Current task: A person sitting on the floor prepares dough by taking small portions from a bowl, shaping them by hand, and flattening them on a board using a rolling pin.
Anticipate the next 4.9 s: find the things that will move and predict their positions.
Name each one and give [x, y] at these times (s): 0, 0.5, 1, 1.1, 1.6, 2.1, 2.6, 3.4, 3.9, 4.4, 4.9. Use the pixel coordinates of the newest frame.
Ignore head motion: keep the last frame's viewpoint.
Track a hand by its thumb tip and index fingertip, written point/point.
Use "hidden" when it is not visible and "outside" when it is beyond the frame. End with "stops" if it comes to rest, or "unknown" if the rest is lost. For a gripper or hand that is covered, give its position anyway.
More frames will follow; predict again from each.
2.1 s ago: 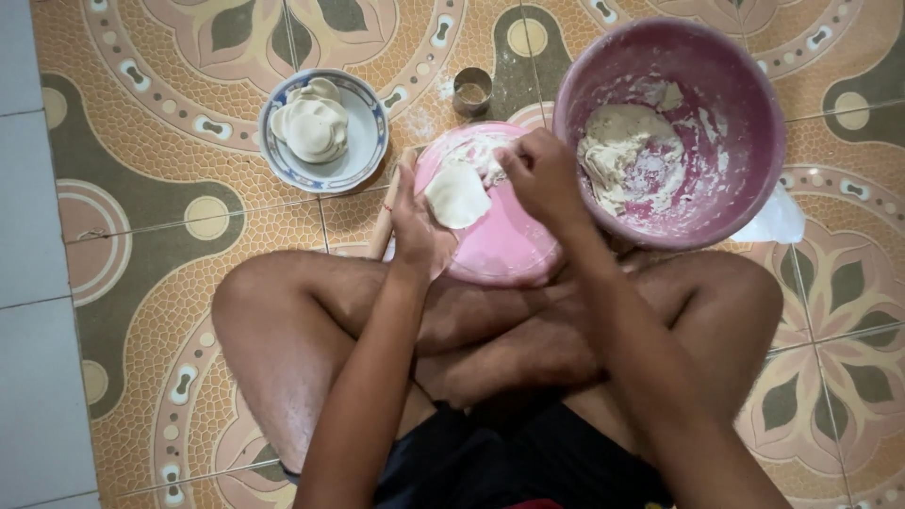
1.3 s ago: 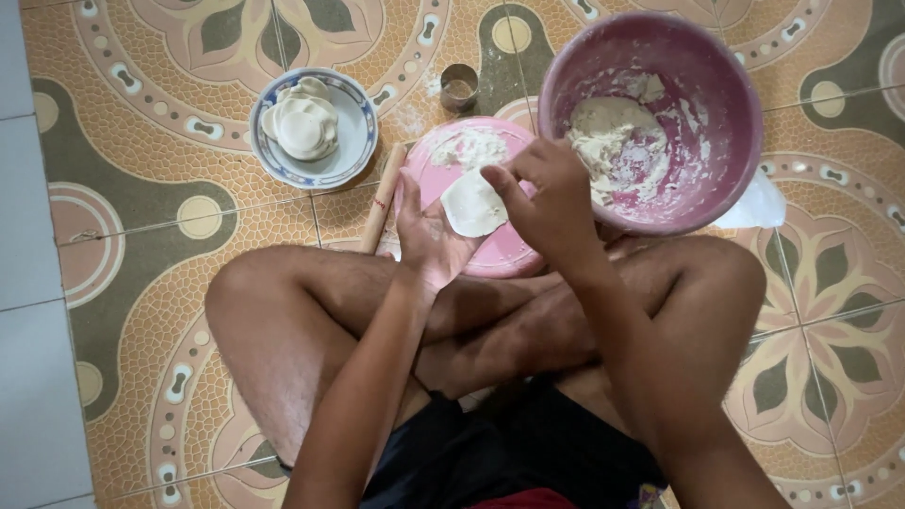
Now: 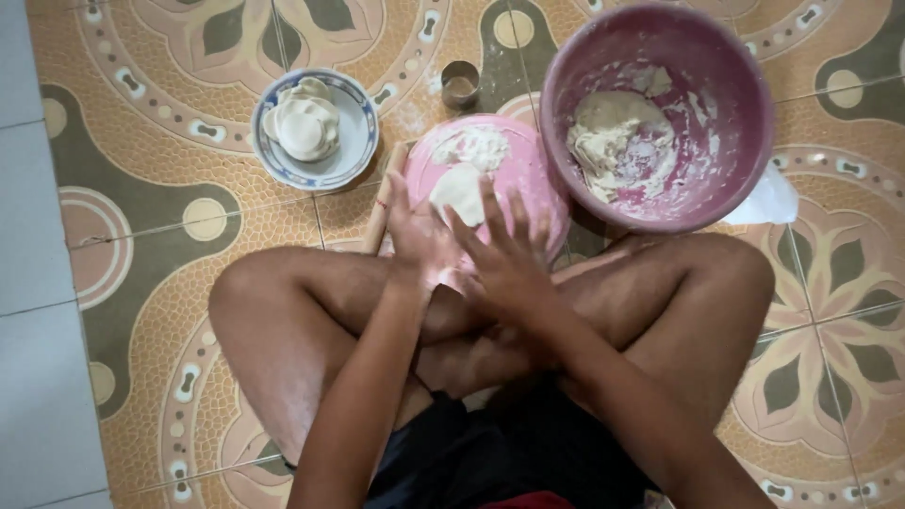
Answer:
flat white dough piece: [460, 195] [475, 207] [472, 207] [474, 207] [467, 205] [435, 197] [454, 195] [474, 208] [459, 202] [473, 203] [467, 205]
left hand: [389, 175]/[403, 144] [407, 172]/[479, 172] [461, 187]/[473, 178] [464, 191]/[474, 180] [418, 180]/[468, 177] [380, 165]/[412, 151] [376, 169]/[445, 155] [410, 177]/[478, 172] [393, 169]/[468, 163] [414, 195]/[458, 194] [409, 176]/[470, 173]
right hand: [449, 271]/[448, 214] [475, 229]/[484, 170] [487, 212]/[490, 219] [483, 213]/[485, 210] [474, 228]/[483, 210] [475, 182]/[491, 159] [503, 156]/[526, 172] [468, 178]/[486, 186] [468, 261]/[473, 208] [452, 242]/[446, 195] [482, 247]/[488, 193]

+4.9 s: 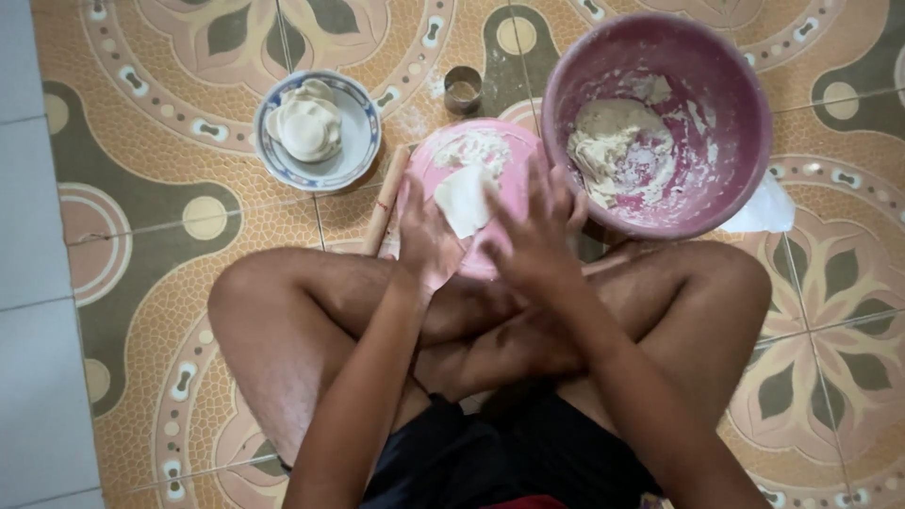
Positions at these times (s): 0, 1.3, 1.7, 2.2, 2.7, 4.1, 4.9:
flat white dough piece: [465, 199] [415, 171] [428, 176] [431, 183] [434, 182] [478, 218] [477, 207]
left hand: [407, 169]/[468, 167] [374, 156]/[405, 141] [390, 159]/[412, 142] [394, 160]/[420, 145] [395, 162]/[418, 149] [475, 210]/[474, 194] [383, 207]/[368, 209]
right hand: [479, 241]/[486, 187] [495, 198]/[514, 170] [470, 200]/[484, 166] [481, 210]/[497, 189] [467, 266]/[476, 229] [492, 210]/[497, 203] [522, 189]/[522, 200]

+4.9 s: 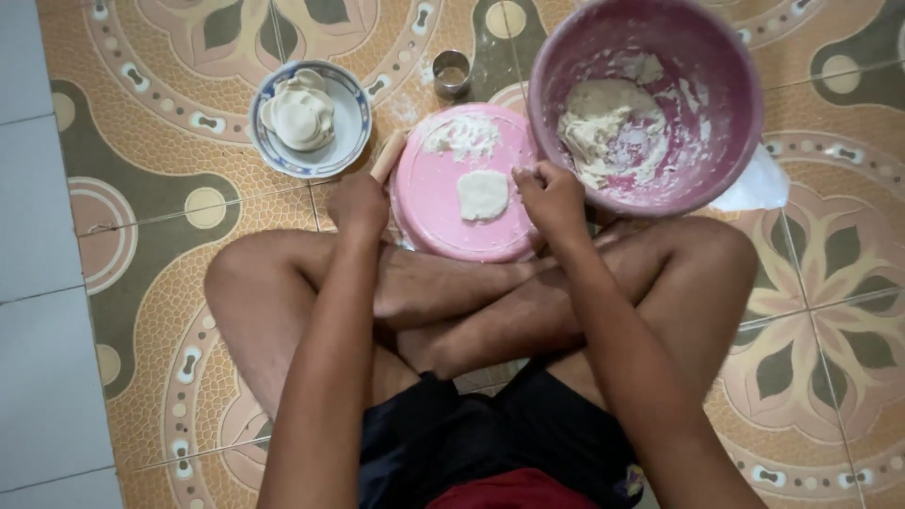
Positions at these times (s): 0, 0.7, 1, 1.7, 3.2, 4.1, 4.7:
wooden rolling pin: [373, 178] [489, 223] [492, 238] [450, 209] [442, 168] [451, 178] hidden
left hand: [385, 193]/[371, 195] [457, 211]/[445, 172] [460, 196]/[442, 163] [438, 174]/[418, 144] [457, 164]/[414, 124] [449, 165]/[410, 124] [458, 168]/[422, 133]
right hand: [519, 172]/[520, 183] [538, 173]/[537, 188] [539, 185]/[545, 188] [474, 191]/[495, 155] [469, 161]/[501, 119] [449, 190]/[499, 117] [467, 164]/[497, 122]

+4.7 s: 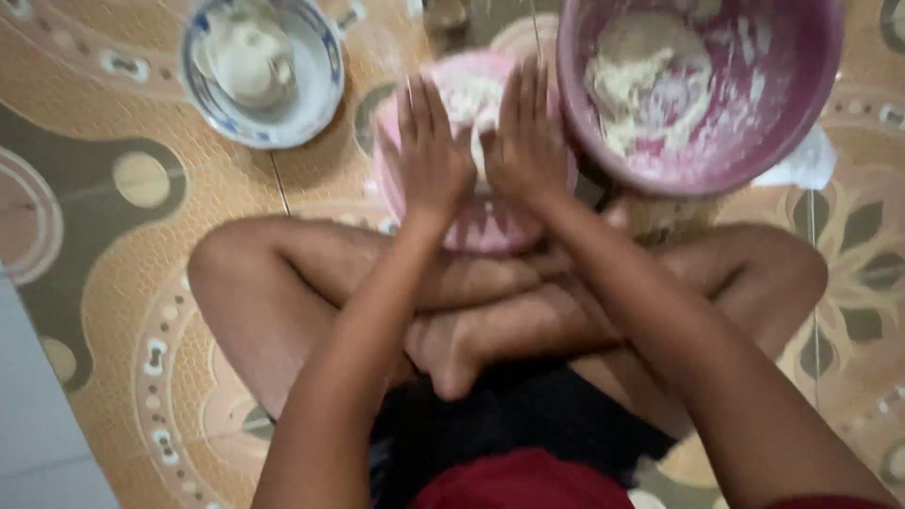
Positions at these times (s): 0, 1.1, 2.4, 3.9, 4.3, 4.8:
wooden rolling pin: hidden hidden [416, 160] [474, 187] [472, 196] [472, 186]
left hand: [469, 127]/[426, 83] [463, 60]/[412, 17] [433, 179]/[413, 158] [453, 166]/[434, 122] [463, 143]/[430, 100] [457, 121]/[417, 68]
right hand: [481, 125]/[518, 71] [468, 83]/[496, 8] [491, 163]/[499, 135] [484, 193]/[505, 139] [488, 177]/[503, 123] [489, 143]/[507, 90]

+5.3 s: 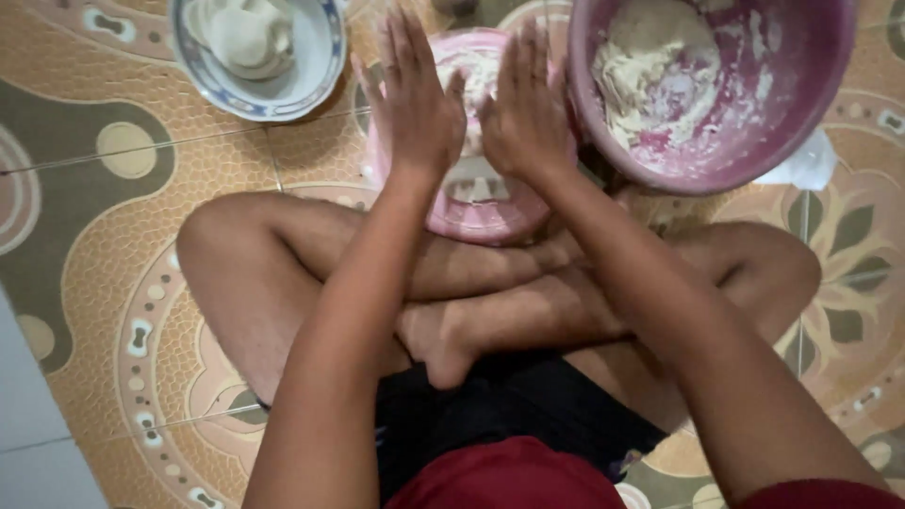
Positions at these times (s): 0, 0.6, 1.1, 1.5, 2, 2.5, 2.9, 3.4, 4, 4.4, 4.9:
wooden rolling pin: [476, 190] [478, 195] [488, 216] [484, 234] [473, 181] [347, 144] stops
left hand: [459, 70]/[407, 19] [470, 131]/[422, 77] [486, 168]/[442, 115] [487, 160]/[446, 103] [458, 195]/[458, 180] [355, 154]/[336, 142] [454, 162]/[443, 126] [447, 152]/[444, 148] [450, 160]/[449, 154] [449, 170]/[454, 162] [456, 166]/[459, 139]
right hand: [486, 96]/[516, 37] [490, 154]/[520, 95] [506, 195]/[513, 135] [496, 178]/[516, 127] [558, 195]/[567, 124] [497, 167]/[509, 136] [477, 156]/[500, 121] [489, 155]/[498, 144] [485, 167]/[484, 154] [490, 170]/[484, 159] [498, 148]/[497, 141]

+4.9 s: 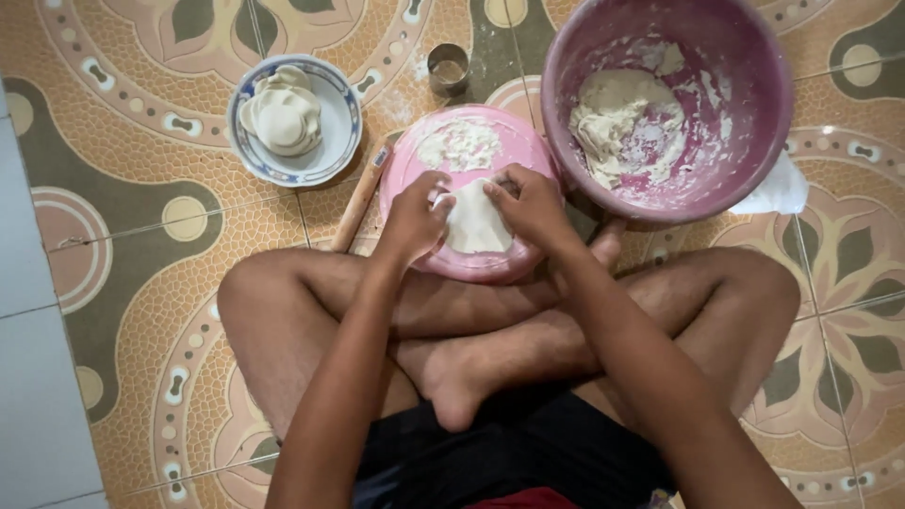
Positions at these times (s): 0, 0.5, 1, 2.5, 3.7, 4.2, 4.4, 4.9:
round metal dough cutter: [447, 69] [447, 69] [447, 69] [476, 215] [490, 85] [457, 63] stops
left hand: [454, 207]/[455, 183] [457, 204]/[451, 188] [451, 198]/[445, 183] [460, 207]/[462, 198] [439, 189]/[425, 179] [447, 187]/[429, 166] [452, 199]/[433, 175] [449, 203]/[447, 197]
right hand: [491, 190]/[491, 184] [529, 155]/[534, 151] [442, 96]/[476, 48] [460, 241]/[482, 194] [473, 104]/[507, 53] [444, 99]/[479, 35] [471, 171]/[487, 155] [485, 185]/[498, 179]

